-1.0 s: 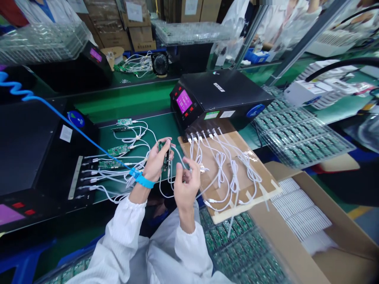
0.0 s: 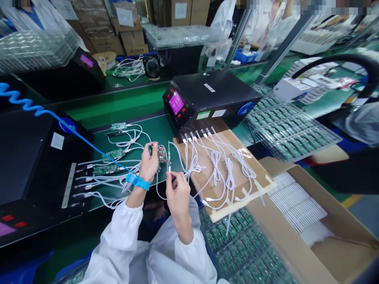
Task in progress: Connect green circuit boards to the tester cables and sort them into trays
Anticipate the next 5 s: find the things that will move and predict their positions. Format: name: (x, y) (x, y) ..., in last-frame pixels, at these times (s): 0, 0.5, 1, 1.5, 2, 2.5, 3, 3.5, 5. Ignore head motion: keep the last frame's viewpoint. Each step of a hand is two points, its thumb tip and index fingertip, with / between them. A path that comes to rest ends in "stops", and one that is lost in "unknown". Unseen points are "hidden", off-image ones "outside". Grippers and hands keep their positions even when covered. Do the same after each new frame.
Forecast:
bunch of green circuit boards: (155, 155) (158, 157) (156, 158) (181, 171) (180, 185) (179, 185) (182, 182) stops
white tester cable: (165, 193) (161, 196) (183, 186) (183, 186) hidden hidden hidden hidden hidden
left hand: (160, 141)/(158, 144) (168, 146)/(164, 153) (163, 145)/(160, 148) (185, 155)/(184, 156) (187, 168)/(183, 165) (186, 172)/(182, 169) (188, 172)/(182, 168) (190, 173)/(183, 168) (193, 178)/(185, 168)
right hand: (170, 173)/(166, 175) (169, 167)/(166, 170) (179, 188)/(173, 185) (224, 203)/(212, 194) (208, 199)/(201, 197) (207, 199)/(205, 197) (205, 193)/(203, 188) (205, 192)/(202, 188) (205, 189)/(203, 187)

